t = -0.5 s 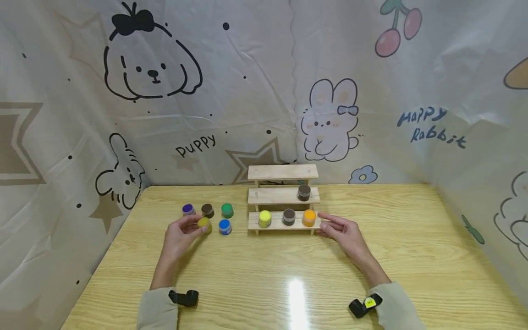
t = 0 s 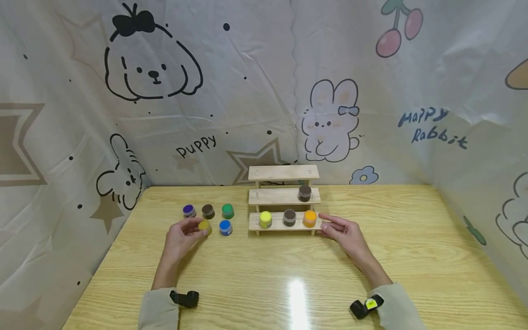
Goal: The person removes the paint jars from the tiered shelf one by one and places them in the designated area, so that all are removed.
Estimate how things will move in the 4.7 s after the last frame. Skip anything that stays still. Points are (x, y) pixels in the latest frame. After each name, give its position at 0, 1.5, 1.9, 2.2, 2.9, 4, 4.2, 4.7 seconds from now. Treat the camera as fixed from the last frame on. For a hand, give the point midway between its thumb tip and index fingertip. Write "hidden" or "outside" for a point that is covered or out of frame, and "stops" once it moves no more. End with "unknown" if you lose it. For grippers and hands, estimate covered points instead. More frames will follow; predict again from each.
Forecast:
dark brown paint jar: (304, 193) (304, 193) (304, 193) (304, 193) (304, 193) (303, 193) (300, 192) (285, 191)
left hand: (206, 224) (235, 208) (257, 201) (271, 196) (300, 188) (303, 191) (301, 190) (285, 189)

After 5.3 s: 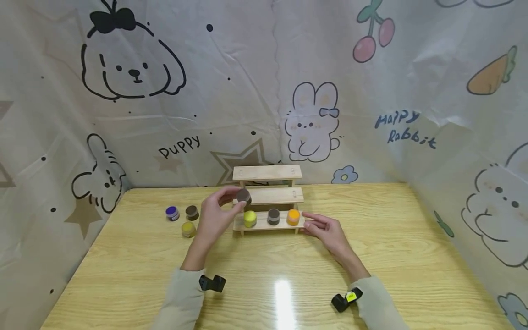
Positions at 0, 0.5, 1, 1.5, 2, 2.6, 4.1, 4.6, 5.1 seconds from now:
dark brown paint jar: (244, 197) (217, 204) (194, 208) (175, 214) (168, 224) (168, 228) hidden (167, 228) (167, 228)
left hand: (244, 196) (217, 203) (195, 206) (175, 212) (170, 223) (168, 226) (204, 207) (230, 208) (246, 218)

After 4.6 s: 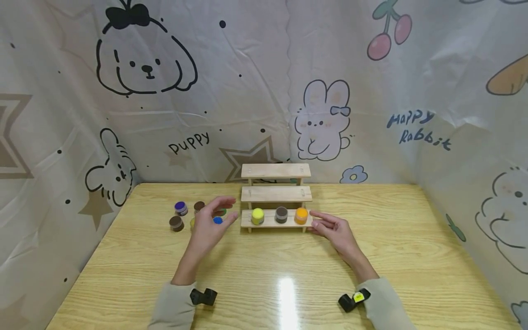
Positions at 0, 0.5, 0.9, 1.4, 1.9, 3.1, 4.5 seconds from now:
bright yellow paint jar: (257, 216) (257, 216) (258, 216) (258, 217) (250, 222) (216, 247) hidden
left hand: (238, 205) (254, 215) (259, 214) (259, 214) (251, 220) (218, 244) (243, 226)

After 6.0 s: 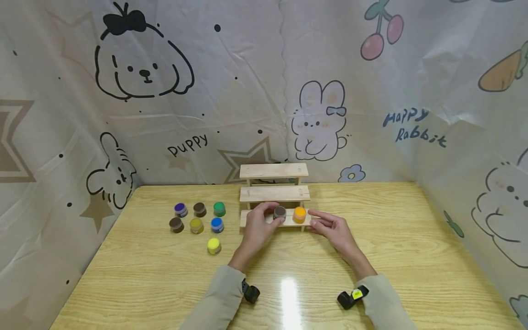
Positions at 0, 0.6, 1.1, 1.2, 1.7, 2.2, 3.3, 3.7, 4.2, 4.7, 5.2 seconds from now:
dark brown paint jar: (280, 214) (277, 215) (266, 219) (263, 220) (243, 225) (224, 231) (195, 243) (191, 247) stops
left hand: (281, 210) (279, 213) (268, 216) (265, 217) (245, 223) (227, 228) (198, 239) (194, 244) (197, 236) (211, 224) (239, 219)

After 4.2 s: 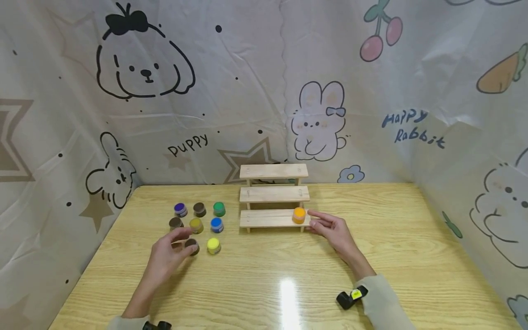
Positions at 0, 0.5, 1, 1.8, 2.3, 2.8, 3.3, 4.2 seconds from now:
orange paint jar: (299, 214) (299, 214) (299, 214) (299, 214) (299, 214) (299, 215) (294, 216) (260, 222)
left hand: (197, 235) (211, 224) (239, 218) (291, 211) (301, 211) (300, 210) (295, 213) (261, 219)

